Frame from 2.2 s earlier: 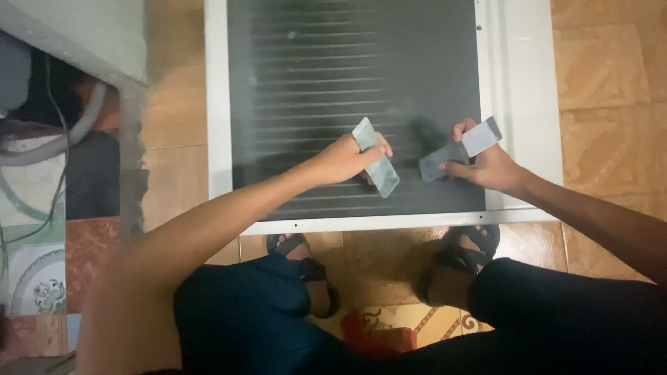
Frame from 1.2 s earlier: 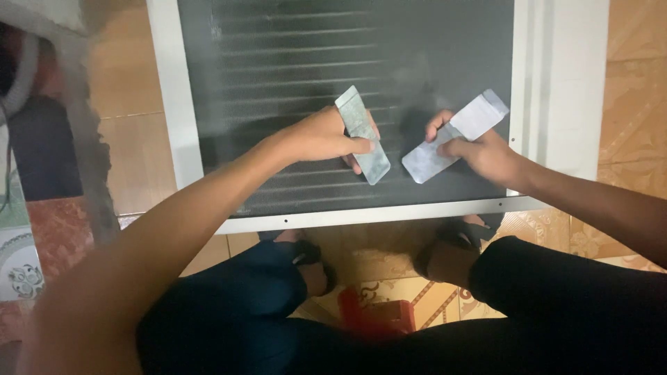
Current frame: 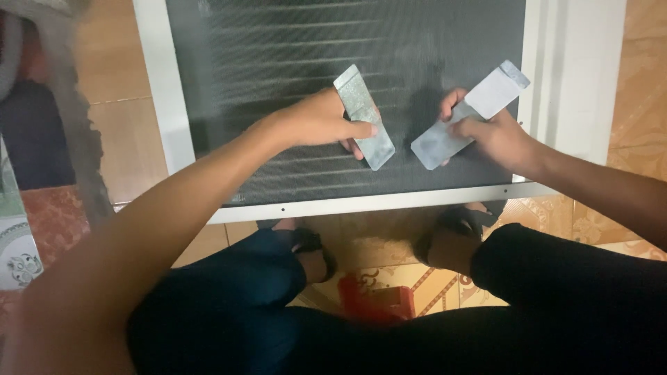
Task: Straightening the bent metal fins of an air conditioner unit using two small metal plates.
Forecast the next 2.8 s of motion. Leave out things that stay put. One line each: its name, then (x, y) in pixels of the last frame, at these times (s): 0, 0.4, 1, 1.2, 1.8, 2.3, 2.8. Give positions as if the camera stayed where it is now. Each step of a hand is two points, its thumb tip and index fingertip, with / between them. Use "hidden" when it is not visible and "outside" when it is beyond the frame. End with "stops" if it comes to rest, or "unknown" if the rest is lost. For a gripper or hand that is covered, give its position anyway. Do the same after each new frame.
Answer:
shiny galvanized metal plate: (364, 117) (364, 117) (363, 117) (362, 114) (373, 110) (353, 95) (360, 95)
dull gray metal plate: (469, 115) (468, 118) (507, 74) (536, 57) (548, 50) (506, 8) (473, 16)
left hand: (375, 132)/(378, 124) (375, 133)/(378, 124) (373, 130)/(380, 132) (372, 126)/(382, 126) (379, 122)/(367, 92) (347, 87)/(339, 89) (355, 83)/(346, 88)
right hand: (439, 126)/(431, 111) (440, 133)/(431, 120) (477, 87)/(483, 78) (489, 83)/(518, 54) (501, 62)/(503, 48) (474, 25)/(480, 9) (449, 40)/(450, 11)

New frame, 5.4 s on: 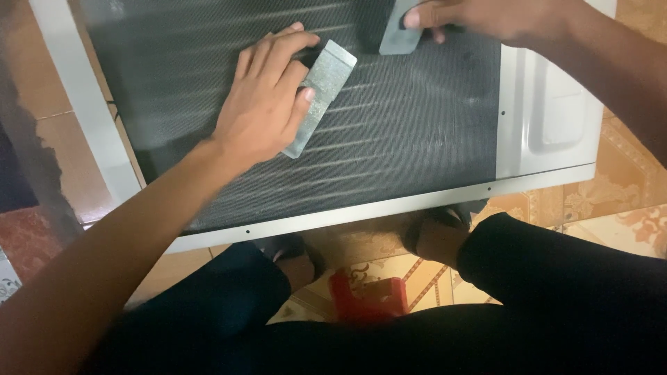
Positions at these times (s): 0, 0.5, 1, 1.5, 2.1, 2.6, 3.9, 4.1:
dull gray metal plate: (402, 23) (399, 27) (406, 26) (411, 21) (407, 18) (415, 24) (424, 22) (423, 21)
right hand: (411, 21)/(429, 36) (410, 25)/(398, 31) (405, 45)/(399, 48) (381, 45)/(398, 49) (376, 43)/(400, 48) (401, 48)/(408, 48) (412, 37)/(410, 37) (411, 38)/(409, 37)

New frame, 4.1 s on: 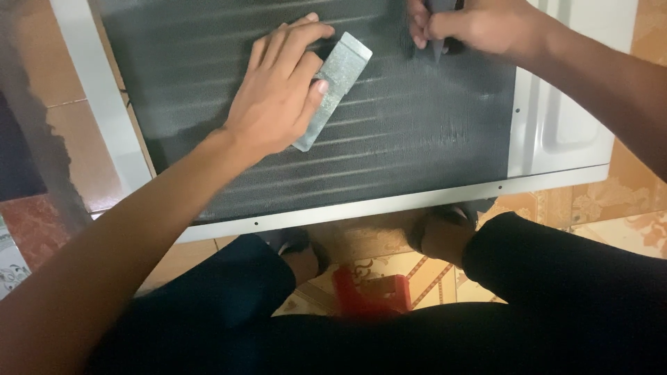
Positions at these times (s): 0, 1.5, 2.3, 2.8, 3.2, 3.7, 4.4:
dull gray metal plate: (441, 15) (489, 20) (566, 144) (540, 148) (529, 152) (512, 145) (526, 140)
right hand: (428, 31)/(426, 31) (577, 3)/(599, 29) (504, 160)/(525, 130) (482, 166)/(510, 141) (477, 167)/(499, 144) (464, 164)/(479, 133) (477, 163)/(498, 137)

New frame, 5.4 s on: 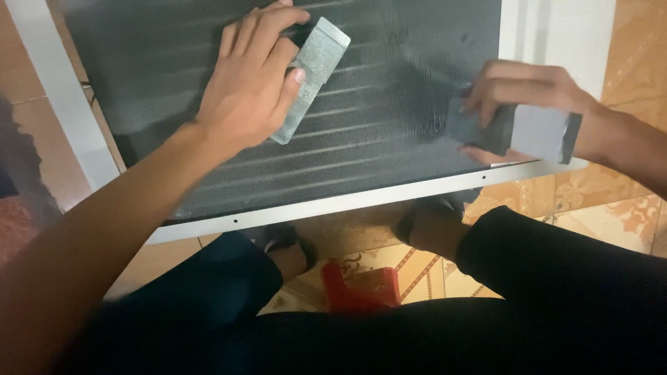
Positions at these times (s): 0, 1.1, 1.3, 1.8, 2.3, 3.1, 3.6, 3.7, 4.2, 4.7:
shiny galvanized metal plate: (308, 80) (309, 80) (313, 79) (317, 58) (337, 78) (260, 18) (256, 25) (267, 11) (276, 27) (275, 27)
dull gray metal plate: (513, 129) (547, 67) (533, 77) (547, 62) (565, 38) (570, 10) (561, 16) (559, 17) outside outside
left hand: (299, 72)/(289, 68) (298, 70)/(290, 71) (301, 69)/(294, 65) (298, 62)/(303, 35) (311, 70)/(349, 53) (288, 69)/(282, 46) (295, 64)/(275, 36) (289, 30)/(287, 57) (276, 10)/(303, 73) (277, 13)/(302, 73)
right hand: (467, 157)/(486, 128) (484, 80)/(515, 52) (476, 88)/(491, 62) (476, 93)/(498, 37) (489, 76)/(515, 27) (487, 59)/(511, 2) (498, 50)/(491, 35) (498, 51)/(489, 38) (478, 44)/(471, 35) (528, 9)/(532, 0)

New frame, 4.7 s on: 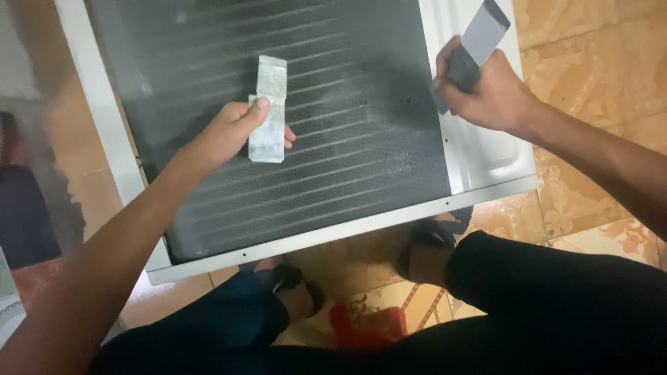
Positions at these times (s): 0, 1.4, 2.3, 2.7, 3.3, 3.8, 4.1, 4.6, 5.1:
dull gray metal plate: (469, 56) (456, 84) (449, 91) (448, 91) (476, 140) (468, 145) (463, 143) (473, 135) (464, 148)
left hand: (269, 101)/(291, 137) (281, 94)/(282, 144) (285, 92)/(274, 143) (282, 94)/(278, 140) (272, 103)/(290, 142) stops
right hand: (442, 81)/(443, 76) (441, 114)/(433, 110) (436, 122)/(431, 122) (432, 120)/(433, 124) (464, 177)/(457, 162) (468, 186)/(455, 165) (455, 183)/(451, 164) (464, 172)/(460, 156) (458, 185)/(454, 167)

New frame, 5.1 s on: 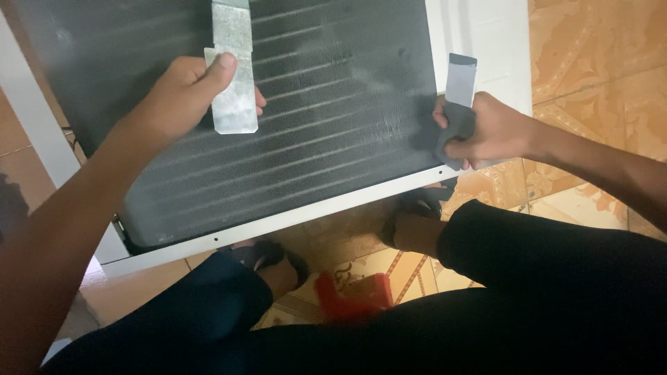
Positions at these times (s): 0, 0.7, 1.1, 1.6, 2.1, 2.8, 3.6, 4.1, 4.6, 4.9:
dull gray metal plate: (457, 108) (457, 105) (465, 95) (457, 103) (464, 91) (469, 83) (469, 78) (463, 81) (462, 88) (461, 90)
right hand: (449, 150)/(447, 130) (447, 150)/(443, 130) (449, 139)/(450, 119) (445, 144)/(443, 125) (449, 132)/(448, 114) (448, 124)/(450, 106) (451, 121)/(451, 101) (445, 123)/(446, 105) (450, 130)/(446, 111) (450, 128)/(445, 112)

